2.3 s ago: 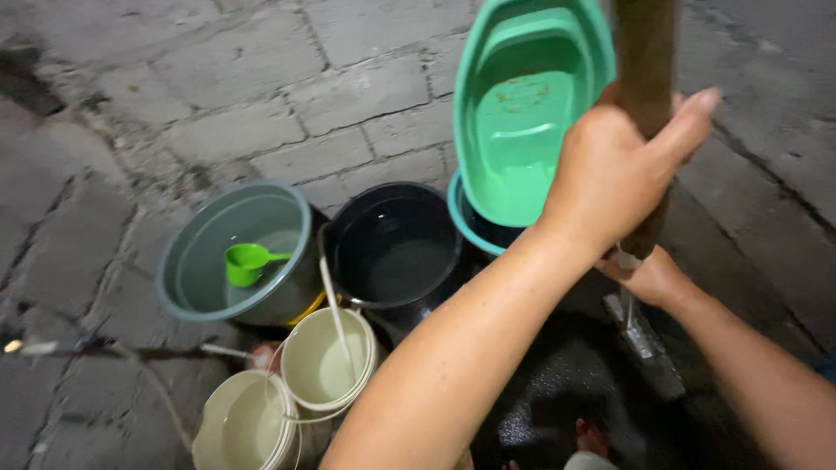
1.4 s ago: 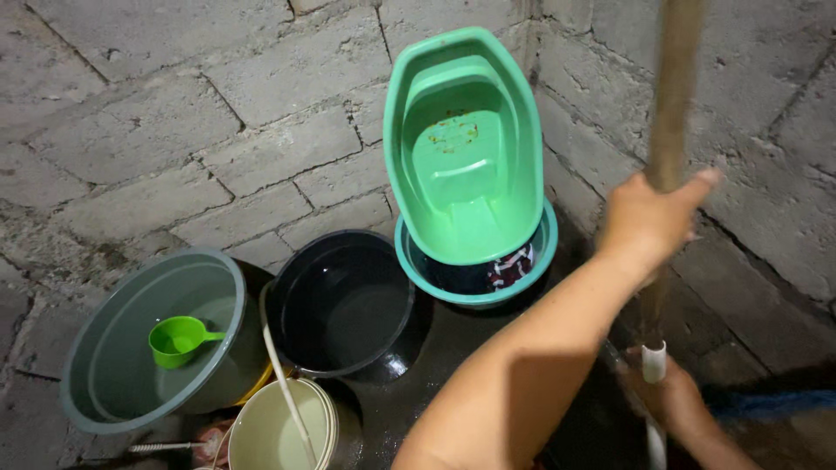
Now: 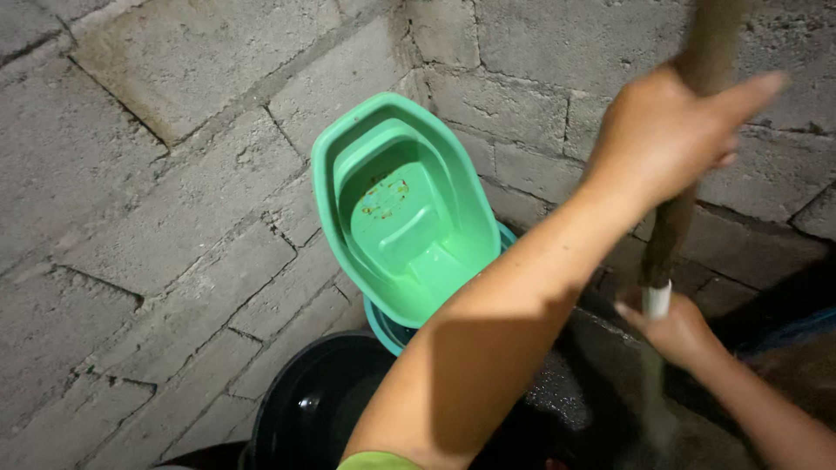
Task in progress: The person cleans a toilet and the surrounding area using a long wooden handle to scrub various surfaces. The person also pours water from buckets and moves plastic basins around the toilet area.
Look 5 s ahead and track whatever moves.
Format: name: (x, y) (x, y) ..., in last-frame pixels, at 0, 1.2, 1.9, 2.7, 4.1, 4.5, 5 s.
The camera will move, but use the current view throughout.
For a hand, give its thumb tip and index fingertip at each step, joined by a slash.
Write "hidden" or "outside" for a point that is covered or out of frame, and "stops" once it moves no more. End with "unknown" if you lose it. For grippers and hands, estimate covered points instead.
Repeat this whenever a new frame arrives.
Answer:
long wooden-handled scrub brush: (658, 268) (642, 275) (597, 243) (607, 245) (701, 329) (623, 263) (677, 304)
left hand: (769, 100)/(712, 156) (688, 123)/(663, 162) (683, 137)/(636, 166) (688, 100)/(669, 117) (724, 217)/(712, 231) (741, 141)/(691, 138) (706, 155)/(682, 184)
right hand: (621, 309)/(633, 306) (620, 325)/(624, 318) (564, 277)/(567, 265) (571, 289)/(577, 284) (679, 383)/(674, 358) (579, 288)/(590, 282) (650, 358)/(670, 350)

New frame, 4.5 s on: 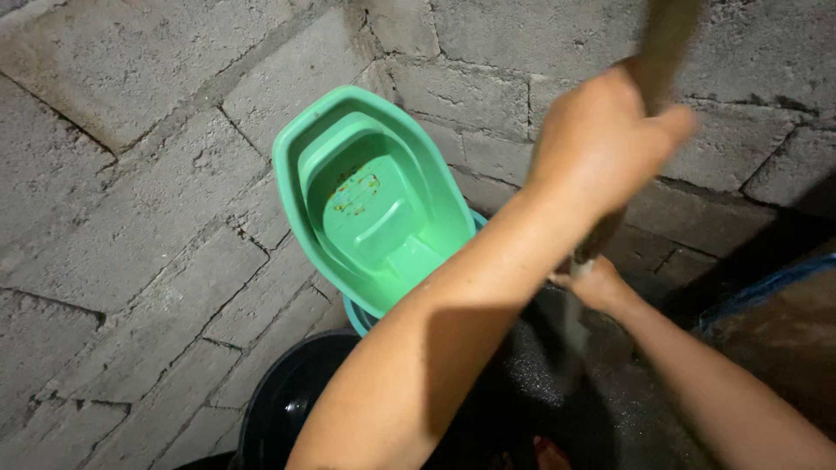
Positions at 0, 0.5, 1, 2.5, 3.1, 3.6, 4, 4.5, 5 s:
long wooden-handled scrub brush: (590, 245) (645, 282) (626, 303) (635, 133) (619, 324) (626, 102) (622, 193) (597, 197) (596, 241)
left hand: (683, 118)/(640, 118) (655, 134)/(636, 164) (621, 198)/(602, 207) (727, 134)/(666, 112) (609, 242)/(595, 246) (718, 119)/(651, 99) (673, 53)/(649, 58) (701, 84)/(642, 72) (681, 97)/(653, 94)
right hand: (553, 273)/(565, 266) (625, 336)/(644, 327) (607, 341)/(626, 337) (583, 271)/(582, 234) (615, 363)/(625, 350) (555, 241)/(557, 227) (589, 242)/(592, 233) (548, 221)/(552, 207) (560, 294)/(549, 283)

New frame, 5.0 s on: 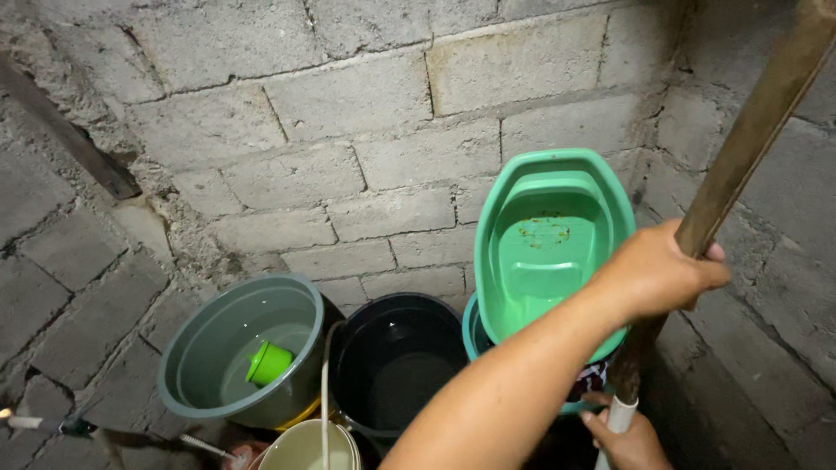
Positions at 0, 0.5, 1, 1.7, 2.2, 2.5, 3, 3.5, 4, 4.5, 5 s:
long wooden-handled scrub brush: (627, 376) (654, 393) (680, 305) (684, 467) outside outside outside outside outside outside outside
left hand: (728, 270)/(715, 258) (737, 356)/(739, 328) (730, 354)/(695, 321) outside outside outside outside/(835, 469) (753, 455)/outside outside outside outside
right hand: (585, 417)/(586, 404) (618, 394)/(631, 396) (510, 435)/(511, 419) (623, 458)/(626, 446) (692, 392)/(696, 390) outside outside outside outside outside outside

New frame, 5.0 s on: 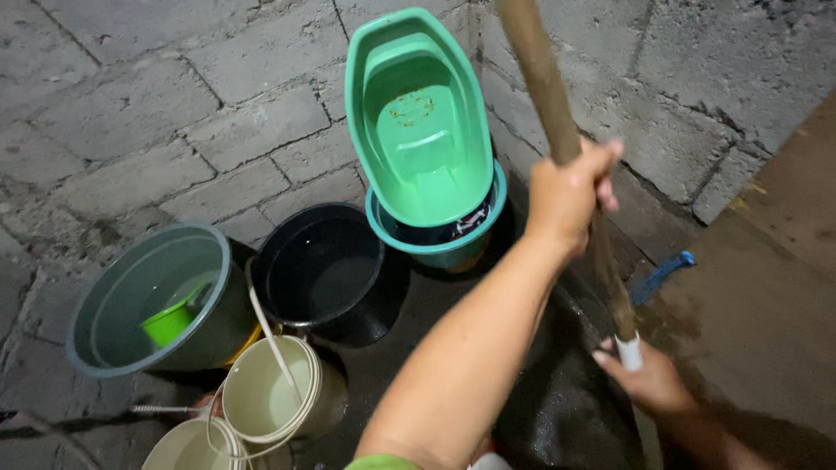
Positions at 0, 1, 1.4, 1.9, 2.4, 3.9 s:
long wooden-handled scrub brush: (622, 313) (511, 141) (632, 313) (653, 258) (795, 381) outside
left hand: (618, 144)/(601, 169) outside (635, 164)/(619, 178) outside/(798, 133) outside outside
right hand: (601, 357)/(609, 347) (511, 206)/(509, 205) (614, 370)/(620, 374) (600, 297)/(597, 293) (713, 423)/(709, 414) outside

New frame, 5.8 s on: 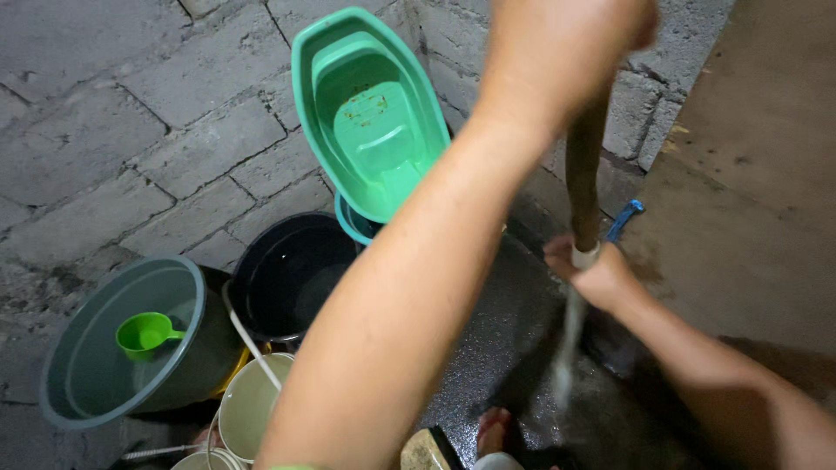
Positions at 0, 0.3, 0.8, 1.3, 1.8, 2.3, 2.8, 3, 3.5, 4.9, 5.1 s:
long wooden-handled scrub brush: (585, 227) (619, 306) (539, 217) (535, 168) (529, 210) (515, 164) (577, 236) (573, 228) (606, 222) (691, 266) (743, 313)
left hand: (654, 2)/(640, 18) (589, 118)/(576, 140) (550, 28)/(544, 60) outside (549, 13)/(547, 54) outside/(554, 12) (580, 46)/(563, 65) (629, 31)/(611, 66) outside outside/(835, 73) outside
right hand: (553, 264)/(554, 254) (604, 351)/(603, 344) (526, 247)/(528, 241) (515, 201)/(525, 197) (514, 240)/(519, 236) (488, 197)/(499, 187) (559, 281)/(565, 274) (544, 259)/(546, 254) (560, 268)/(565, 252) (638, 290)/(639, 282) (682, 327)/(683, 320)

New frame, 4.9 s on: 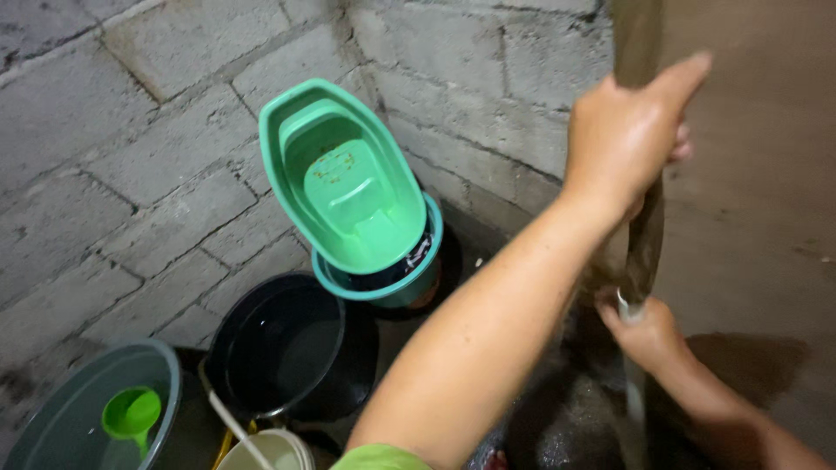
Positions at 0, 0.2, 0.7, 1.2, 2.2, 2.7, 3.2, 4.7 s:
long wooden-handled scrub brush: (636, 281) (690, 319) (662, 142) (555, 292) (490, 81) (435, 236) (440, 202) (587, 294)
left hand: (703, 65)/(694, 114) (754, 135)/(739, 174) (726, 143)/(705, 170) (580, 112)/(572, 150) (465, 86)/(464, 93) (411, 109)/(404, 128) (454, 136)/(453, 148) (578, 146)/(553, 164)
right hand: (603, 310)/(604, 302) (650, 340)/(650, 334) (573, 298)/(580, 284) (531, 310)/(532, 300) (438, 226)/(443, 216) (444, 271)/(450, 264) (437, 226)/(444, 221) (587, 342)/(586, 335)

